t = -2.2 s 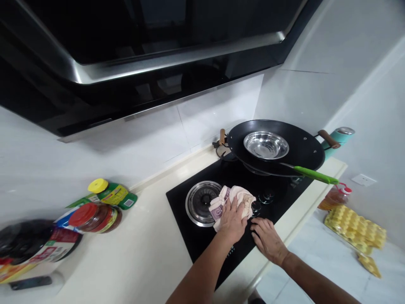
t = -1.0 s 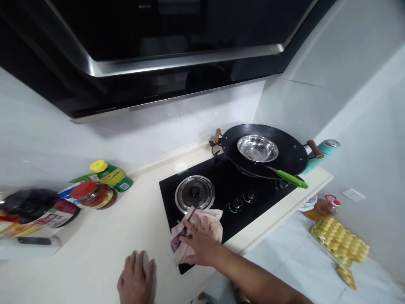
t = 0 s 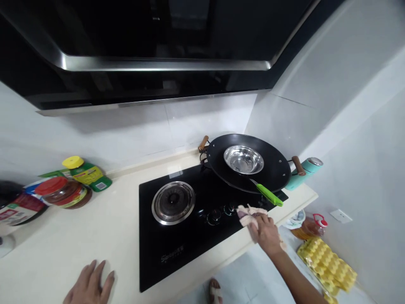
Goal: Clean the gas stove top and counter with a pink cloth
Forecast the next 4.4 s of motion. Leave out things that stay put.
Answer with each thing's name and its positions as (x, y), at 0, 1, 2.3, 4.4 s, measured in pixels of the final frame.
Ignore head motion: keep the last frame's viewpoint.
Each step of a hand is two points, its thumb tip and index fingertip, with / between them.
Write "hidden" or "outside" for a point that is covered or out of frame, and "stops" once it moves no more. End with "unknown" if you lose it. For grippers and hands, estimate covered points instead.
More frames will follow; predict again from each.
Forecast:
pink cloth with purple print: (252, 219) (228, 199) (209, 197) (176, 232)
right hand: (251, 222)/(250, 217) (224, 211)/(219, 210) (190, 201)/(192, 198) unknown

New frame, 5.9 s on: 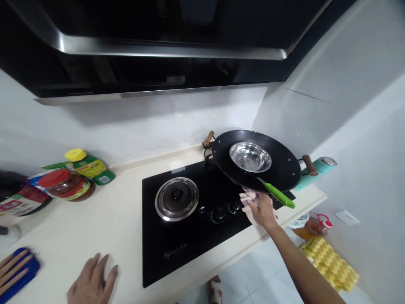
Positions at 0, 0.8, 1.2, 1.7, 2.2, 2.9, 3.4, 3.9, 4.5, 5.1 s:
pink cloth with purple print: (252, 205) (239, 236) (215, 200) (225, 220) (249, 216) (239, 230) (226, 255) (261, 212) (189, 246) (224, 200)
right hand: (250, 200)/(253, 192) (243, 224)/(236, 225) (216, 199)/(215, 191) (230, 223)/(229, 210) (253, 214)/(251, 204) (241, 226)/(236, 217) (230, 259)/(222, 250) (255, 212)/(255, 205) (191, 243)/(187, 234) (229, 206)/(220, 195)

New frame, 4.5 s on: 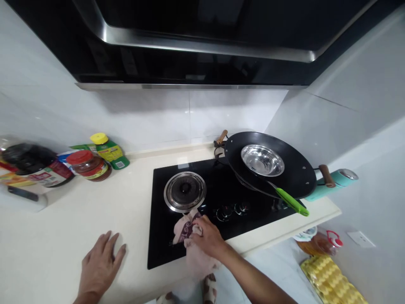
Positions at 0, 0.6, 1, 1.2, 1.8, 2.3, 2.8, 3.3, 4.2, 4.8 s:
pink cloth with purple print: (192, 238) (229, 199) (228, 200) (228, 195) (195, 217) (204, 199) (199, 167) (153, 190) (158, 240) (158, 224)
right hand: (195, 235)/(192, 226) (235, 206)/(227, 194) (240, 214)/(227, 197) (237, 204)/(227, 190) (195, 237)/(194, 215) (205, 207)/(207, 195) (191, 170)/(199, 164) (145, 201)/(150, 188) (164, 225)/(159, 223) (147, 250)/(144, 234)

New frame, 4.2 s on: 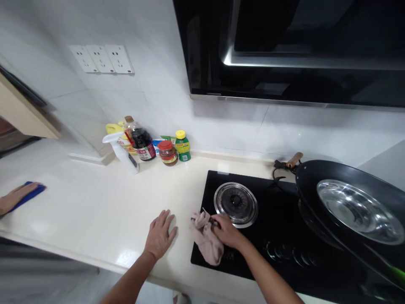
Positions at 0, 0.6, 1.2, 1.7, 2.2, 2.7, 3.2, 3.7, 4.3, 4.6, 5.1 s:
pink cloth with purple print: (206, 236) (206, 221) (241, 173) (264, 203) (225, 238) (259, 274) outside (239, 279) (198, 279) (210, 287) (143, 258)
left hand: (174, 228)/(174, 217) (174, 228)/(173, 217) (173, 228)/(173, 216) (174, 226)/(173, 215) (175, 225)/(173, 214) (176, 224)/(174, 214) (177, 222)/(174, 213) (177, 226)/(176, 215) outside/(210, 271) outside/(234, 280) (155, 264)/(153, 239)
right hand: (214, 225)/(209, 221) (194, 239)/(193, 223) (234, 175)/(234, 169) (255, 204)/(259, 198) (206, 254)/(213, 240) (254, 300)/(255, 285) outside (219, 296)/(229, 262) (241, 259)/(236, 254) (242, 248)/(240, 239) (242, 253)/(243, 244)

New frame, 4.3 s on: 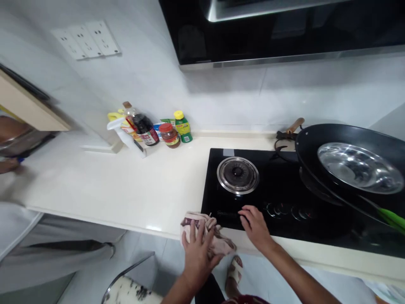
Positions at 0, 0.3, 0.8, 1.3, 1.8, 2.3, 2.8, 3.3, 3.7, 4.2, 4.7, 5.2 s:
pink cloth with purple print: (206, 233) (216, 238) (159, 221) (128, 214) (148, 179) (179, 214) (172, 166) (212, 151) (209, 180) (175, 194) (198, 146) (236, 143)
left hand: (219, 251)/(215, 227) (237, 250)/(236, 232) (169, 225)/(166, 208) (136, 215)/(129, 206) (156, 178)/(149, 170) (183, 222)/(186, 204) (178, 165)/(176, 157) (216, 151)/(215, 145) (214, 186)/(217, 176) (177, 199)/(178, 187) (202, 144)/(201, 141) (247, 145)/(247, 140)
right hand: (241, 215)/(237, 213) (242, 208)/(241, 202) (243, 213)/(244, 206) (243, 216)/(246, 209) (240, 213)/(242, 206) (240, 209)/(241, 204) (239, 207)/(238, 201) (241, 206)/(238, 200) (241, 205)/(238, 200) (239, 205)/(237, 200) (241, 205)/(238, 197) (240, 209)/(237, 198)

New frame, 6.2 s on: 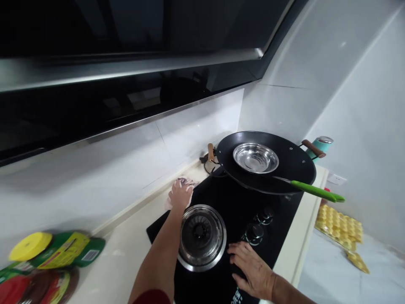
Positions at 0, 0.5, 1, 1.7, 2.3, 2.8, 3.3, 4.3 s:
pink cloth with purple print: (182, 190) (161, 229) (175, 273) (207, 195) (233, 228) (232, 228) (220, 196) (208, 201)
left hand: (190, 187)/(188, 185) (170, 225)/(167, 216) (180, 274)/(179, 261) (217, 191)/(211, 182) (240, 238)/(239, 218) unknown
right hand: (238, 277)/(229, 266) (237, 275)/(230, 270) (237, 275)/(227, 268) (227, 275)/(222, 265) (246, 277)/(244, 284) (215, 218)/(216, 207) (207, 193)/(204, 185) (191, 208)/(185, 209)

